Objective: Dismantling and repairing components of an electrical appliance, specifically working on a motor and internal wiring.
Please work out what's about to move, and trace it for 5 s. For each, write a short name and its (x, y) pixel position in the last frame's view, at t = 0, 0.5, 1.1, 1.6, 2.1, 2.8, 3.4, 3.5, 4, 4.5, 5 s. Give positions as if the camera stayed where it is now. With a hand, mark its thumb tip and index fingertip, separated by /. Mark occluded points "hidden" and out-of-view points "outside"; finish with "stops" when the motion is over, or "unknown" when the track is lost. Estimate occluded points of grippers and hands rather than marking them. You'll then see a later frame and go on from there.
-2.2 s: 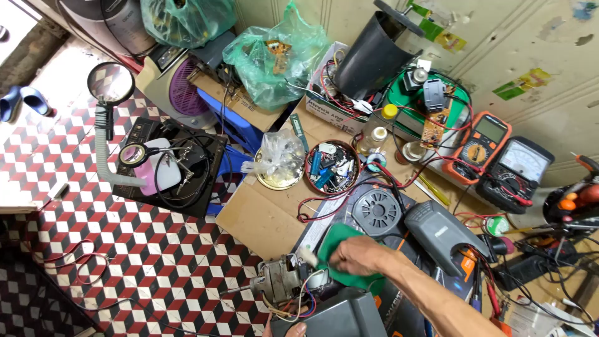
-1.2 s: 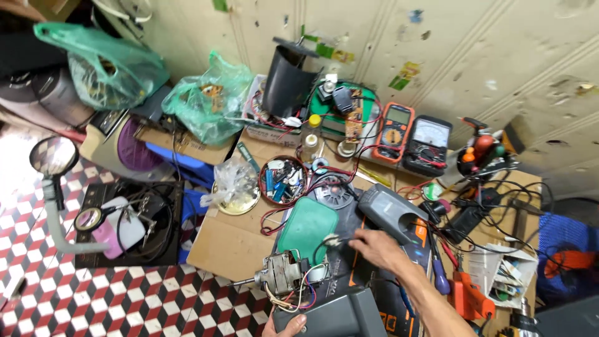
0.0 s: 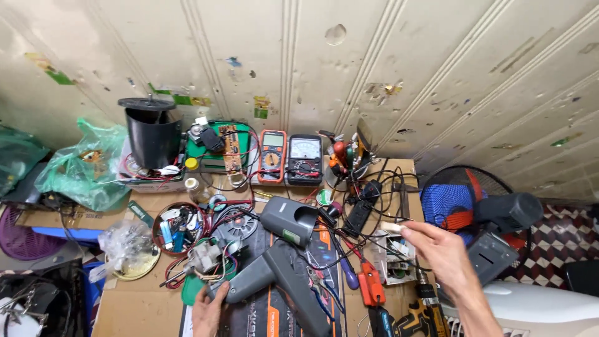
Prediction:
gray fan stand with exposed motor: (245, 281) (238, 273) (250, 275) (250, 275) (250, 275) (250, 275) (253, 269) (253, 271) (241, 285) stops
white power plug with black cord: (391, 227) (381, 241) (367, 258) (347, 260) (347, 260) (378, 215) (371, 215) (373, 215) (377, 213) stops
left hand: (226, 284)/(211, 283) (213, 289)/(193, 295) (360, 260)/(360, 255) (335, 259)/(344, 261) (335, 258)/(346, 262) (265, 300)/(255, 295) (232, 280)/(225, 281) (236, 276)/(228, 278) (239, 281)/(231, 278) stops
right hand: (413, 233)/(409, 226) (544, 248)/(532, 235) (383, 266)/(368, 259) (360, 279)/(353, 255) (367, 268)/(356, 255) (381, 215)/(382, 214) (374, 214)/(372, 213) (376, 214)/(374, 213) (374, 211)/(375, 207) (368, 211)/(373, 205) (372, 217)/(379, 207)

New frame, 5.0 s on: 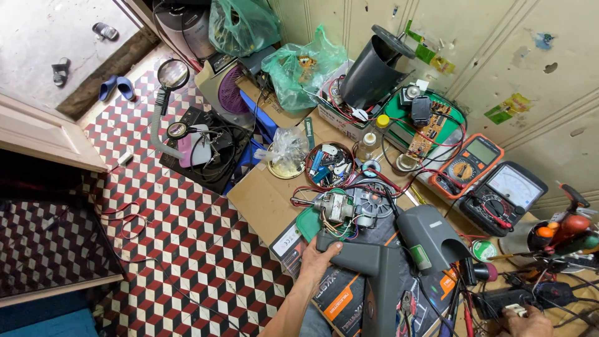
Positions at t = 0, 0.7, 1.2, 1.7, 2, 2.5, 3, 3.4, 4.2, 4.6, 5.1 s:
gray fan stand with exposed motor: (351, 255) (350, 254) (347, 256) (347, 257) (346, 256) (345, 256) (344, 241) (328, 233) (331, 231) stops
white power plug with black cord: (514, 311) (512, 310) (512, 309) (516, 311) (519, 310) (429, 311) (416, 293) stops
left hand: (341, 245)/(334, 236) (338, 244)/(331, 235) (336, 244)/(331, 235) (337, 246)/(331, 234) (336, 245)/(331, 234) (336, 241)/(330, 233) (282, 194)/(280, 175) (288, 191)/(289, 192) (293, 193)/(292, 188) stops
right hand: (504, 307)/(524, 305) (504, 308)/(520, 303) (506, 307)/(522, 299) (511, 309)/(522, 295) (511, 311)/(525, 298) (426, 315)/(434, 300) (376, 291)/(405, 282) (373, 295)/(402, 287) (369, 294)/(398, 288) (367, 294)/(395, 288) (361, 295)/(389, 289)

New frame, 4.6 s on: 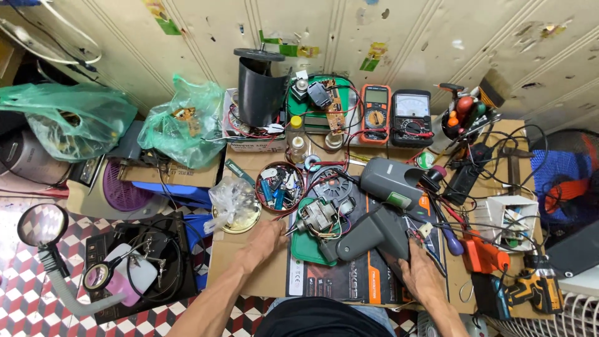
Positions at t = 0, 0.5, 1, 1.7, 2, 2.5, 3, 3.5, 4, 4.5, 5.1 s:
gray fan stand with exposed motor: (356, 241) (353, 244) (358, 251) (344, 252) (345, 250) (349, 255) (366, 255) (375, 256) (376, 266) (377, 263) (357, 262)
purple-handled screwdriver: (448, 234) (448, 234) (448, 234) (448, 234) (438, 235) (440, 239) (424, 238) (399, 237) (388, 232) (402, 231) (339, 211)
left hand: (288, 239)/(280, 238) (286, 236)/(283, 236) (294, 243)/(284, 236) (271, 240)/(274, 240) (273, 239)/(276, 237) (278, 240)/(282, 239) (346, 250)/(297, 254) (355, 232)/(304, 244) (354, 246)/(316, 225) (359, 246)/(320, 222) (300, 214)/(302, 212)
right hand: (402, 261)/(414, 239) (399, 266)/(411, 243) (408, 272)/(420, 255) (443, 239)/(445, 234) (436, 245)/(444, 240) (439, 255)/(448, 242) unknown

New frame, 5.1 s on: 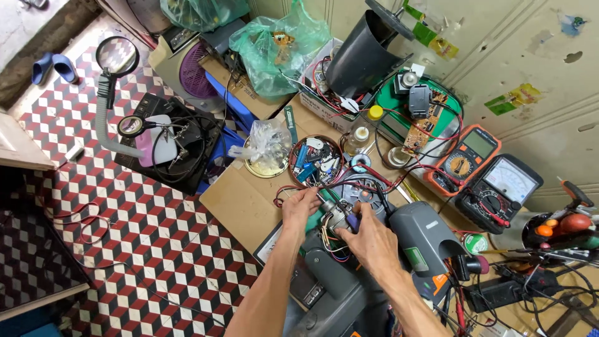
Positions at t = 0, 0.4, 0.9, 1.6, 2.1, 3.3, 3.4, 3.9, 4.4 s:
purple-handled screwdriver: (348, 214) (339, 213) (339, 212) (338, 210) (338, 209) (339, 209) (340, 209) (359, 215) (377, 283)
left hand: (314, 189)/(318, 190) (314, 186)/(315, 191) (317, 187)/(317, 189) (316, 185)/(316, 188) (317, 184)/(314, 188) (320, 183)/(316, 189) (319, 183)/(317, 190) (318, 184)/(318, 188) (339, 194)/(324, 198)
right hand: (335, 232)/(359, 209) (330, 232)/(352, 201) (329, 231)/(352, 199) (328, 228)/(350, 197) (326, 227)/(349, 197) (327, 226)/(351, 197) (328, 226)/(351, 197) (350, 227)/(365, 208) (378, 291)/(378, 278)

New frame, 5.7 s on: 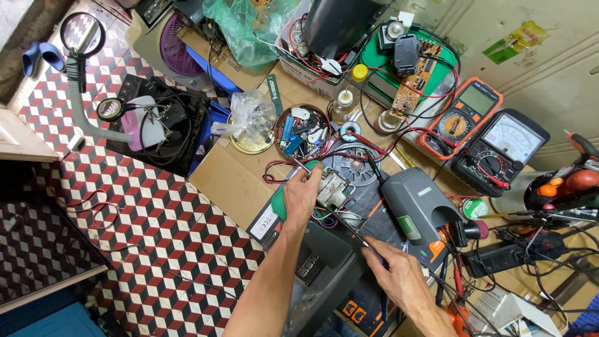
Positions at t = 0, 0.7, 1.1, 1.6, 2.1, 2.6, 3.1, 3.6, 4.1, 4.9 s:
gray fan stand with exposed motor: (326, 245) (326, 242) (325, 241) (325, 238) (322, 238) stops
purple-handled screwdriver: (366, 244) (363, 237) (364, 237) (389, 226) (381, 219) (381, 218) (382, 210) (384, 210) (383, 210) (386, 221)
left hand: (318, 166)/(311, 185) (330, 168)/(317, 176) (328, 166)/(316, 178) (321, 161)/(311, 176) (319, 161)/(312, 175) (318, 161)/(309, 177) (321, 163)/(312, 175) (319, 165)/(313, 175) (322, 164)/(314, 174) (336, 151)/(338, 168)
right hand: (367, 254)/(369, 238) (365, 244)/(363, 240) (363, 244)/(367, 233) (387, 235)/(388, 224) (381, 222)/(379, 216) (382, 223)/(383, 216) (383, 214)/(378, 220) (384, 218)/(384, 205) (385, 217)/(384, 210) (382, 212)/(368, 206)

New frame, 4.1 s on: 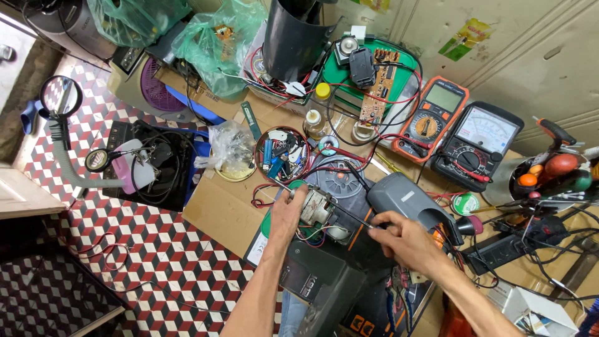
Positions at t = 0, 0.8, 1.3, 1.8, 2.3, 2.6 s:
purple-handled screwdriver: (371, 227) (373, 238) (370, 239) (357, 243) (342, 233) (342, 233)
left hand: (304, 189)/(300, 199) (315, 175)/(322, 190) (313, 179)/(321, 190) (305, 176)/(319, 198) (299, 181)/(315, 200) (299, 180)/(314, 199)
right hand: (372, 233)/(372, 225) (366, 231)/(354, 225) (359, 225)/(351, 223) (348, 235)/(344, 229) (339, 239)/(339, 229) (340, 239)/(341, 228)

